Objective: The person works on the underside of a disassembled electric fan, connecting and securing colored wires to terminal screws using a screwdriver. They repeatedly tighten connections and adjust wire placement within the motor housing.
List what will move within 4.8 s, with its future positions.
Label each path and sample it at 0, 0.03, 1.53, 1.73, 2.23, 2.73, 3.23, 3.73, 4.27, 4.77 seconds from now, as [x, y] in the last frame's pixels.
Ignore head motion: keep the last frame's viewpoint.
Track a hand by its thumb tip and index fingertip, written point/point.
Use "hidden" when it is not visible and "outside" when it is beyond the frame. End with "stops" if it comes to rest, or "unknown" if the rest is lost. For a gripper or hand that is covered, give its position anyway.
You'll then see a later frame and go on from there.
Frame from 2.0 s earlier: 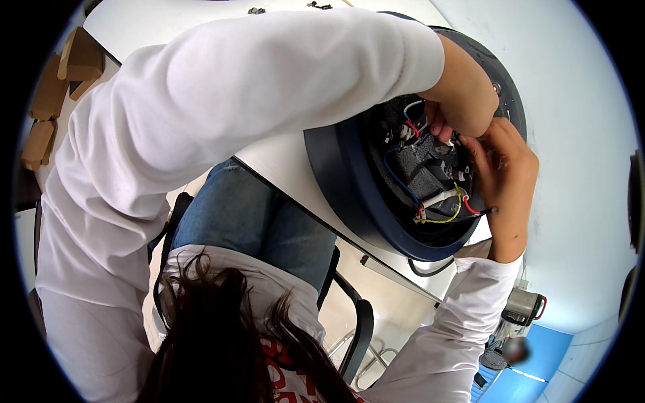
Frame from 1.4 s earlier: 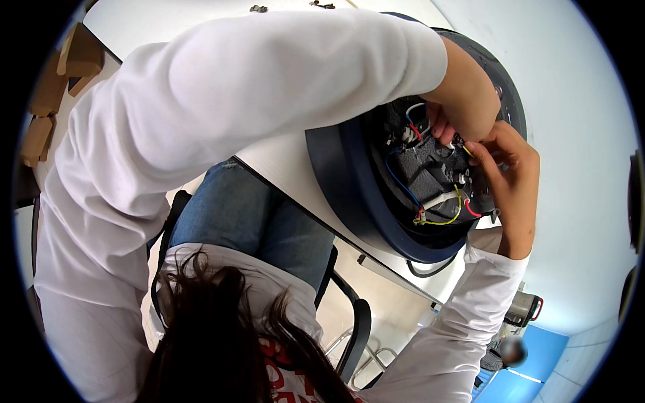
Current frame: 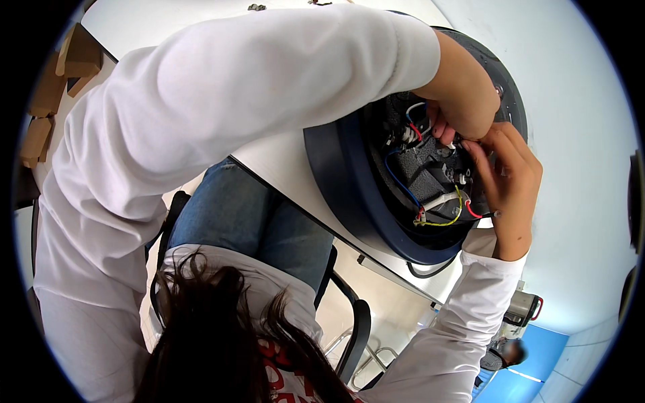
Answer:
black and yellow screwdriver: hidden hidden [497, 235] [497, 235] [494, 198] [556, 205] [546, 200] [546, 199] [548, 199] [571, 196]
short yellow wire: hidden hidden [477, 146] [465, 135] [483, 148] [490, 146] stops
left hand: [464, 129]/[448, 133] [465, 130]/[448, 134] [440, 128]/[442, 126] [430, 124]/[433, 123] [443, 131]/[443, 129] [445, 133]/[446, 133] [445, 131]/[448, 131] [447, 133]/[449, 130] [450, 130]/[450, 130] [452, 126]/[447, 130]
right hand: [470, 144]/[476, 136] [470, 144]/[476, 136] [464, 174]/[473, 141] [524, 202]/[530, 191] [478, 209]/[490, 199] [579, 245]/[589, 220] [568, 231]/[578, 206] [569, 231]/[578, 206] [572, 231]/[580, 209] [584, 199]/[600, 183]

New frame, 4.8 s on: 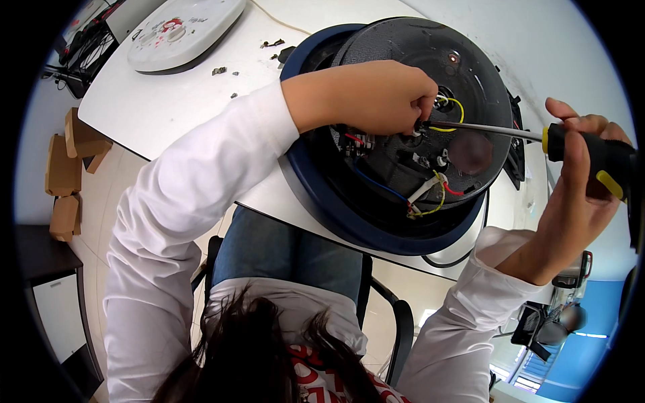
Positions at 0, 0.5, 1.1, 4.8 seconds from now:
black and yellow screwdriver: [536, 137] [528, 111] [520, 90] hidden
right hand: [570, 132]/[584, 106] [623, 157]/[597, 72] unknown

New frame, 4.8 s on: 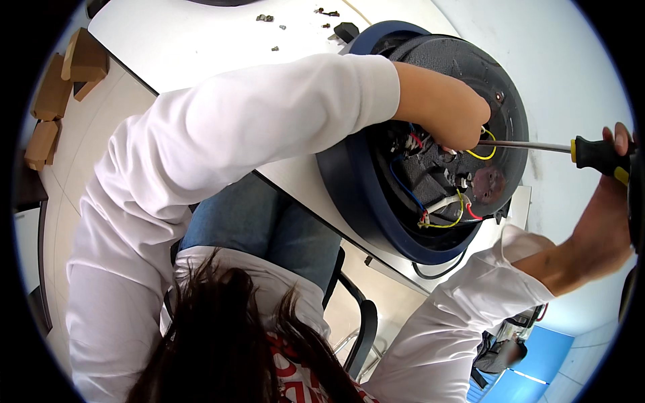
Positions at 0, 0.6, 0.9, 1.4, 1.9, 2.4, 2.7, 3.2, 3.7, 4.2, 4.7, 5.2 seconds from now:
black and yellow screwdriver: hidden [563, 164] [564, 158] [583, 152] [619, 216] [630, 207] hidden hidden [630, 224] hidden [614, 207] [618, 223]
left hand: [448, 141]/[448, 136] [460, 127]/[455, 124] [436, 127]/[442, 113] [410, 211]/[410, 193] [427, 229]/[425, 195] [446, 246]/[430, 208] [434, 262]/[428, 222] [403, 292]/[413, 261] [414, 287]/[414, 252] [415, 283]/[409, 248] [403, 278]/[396, 247] [409, 279]/[395, 248]

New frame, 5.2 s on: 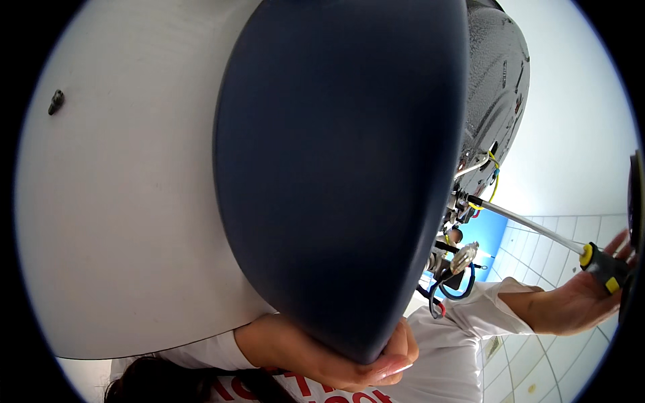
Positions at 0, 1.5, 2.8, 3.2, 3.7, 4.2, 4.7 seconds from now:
black and yellow screwdriver: [574, 247] [576, 258] [578, 245] [576, 252] [570, 253] [566, 241] [554, 239]
left hand: [388, 341]/[369, 319] [369, 343]/[358, 322] [367, 334]/[366, 318] [367, 327]/[366, 310] [375, 325]/[359, 304] [360, 314]/[342, 297] [343, 309]/[334, 294]

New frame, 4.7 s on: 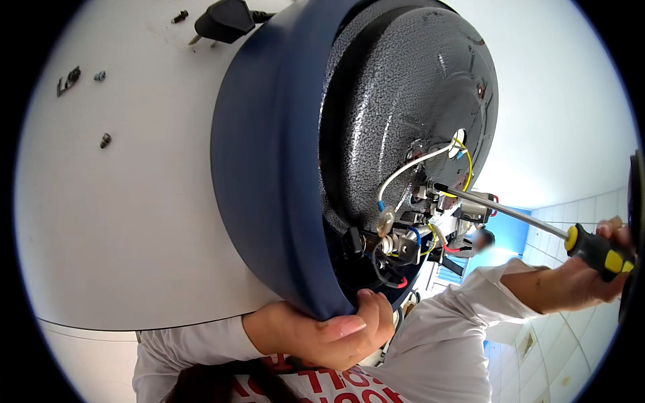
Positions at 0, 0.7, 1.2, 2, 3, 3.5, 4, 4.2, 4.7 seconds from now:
black and yellow screwdriver: [559, 234] [543, 220] [560, 263] [565, 272] [555, 276] [551, 262] [448, 277] [416, 277] [389, 278]
long white wire: [405, 168] [405, 168] [405, 168] [405, 168] [405, 168] [405, 168] [402, 114] [404, 108] [370, 174]
white wire with blue ring terminal: [461, 153] [461, 153] [461, 153] [461, 153] [461, 153] [461, 153] [457, 151] [459, 137] [492, 173]
left hand: [359, 317]/[349, 304] [352, 312]/[354, 293] [336, 294]/[340, 280] [329, 287]/[335, 272] [329, 286]/[339, 274] [331, 289]/[347, 278] [443, 149]/[440, 124] [447, 132]/[438, 111] [491, 162]/[480, 146]

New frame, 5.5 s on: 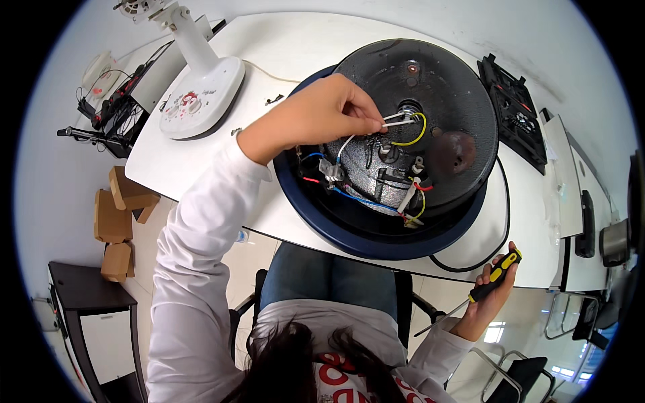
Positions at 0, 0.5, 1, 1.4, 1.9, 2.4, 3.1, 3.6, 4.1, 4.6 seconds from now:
black and yellow screwdriver: [466, 303] [465, 303] [465, 302] [466, 302] [468, 302] [528, 261] hidden hidden hidden hidden
long white wire: [369, 130] [361, 130] [365, 127] [367, 127] [365, 132] [368, 131] [372, 131] [373, 130] [370, 145] [372, 141]
white wire with blue ring terminal: [391, 117] [386, 117] [387, 115] [388, 115] [382, 120] [378, 120] [381, 121] [381, 121] [380, 130] [383, 129]
left hand: [373, 130]/[376, 128] [367, 125]/[366, 122] [366, 121]/[368, 119] [365, 121]/[369, 116] [367, 126]/[367, 118] [363, 135]/[366, 125] [360, 160]/[366, 134] [362, 163]/[366, 134] [361, 176]/[363, 153] [358, 173]/[360, 146]
right hand: [518, 262]/[512, 242] [515, 262]/[512, 242] [514, 262]/[511, 241] [516, 262]/[511, 241] [517, 261]/[511, 242] [581, 251]/[578, 229] [497, 164]/[496, 153] [435, 121]/[423, 102] [400, 132]/[394, 121] [409, 139]/[397, 125]

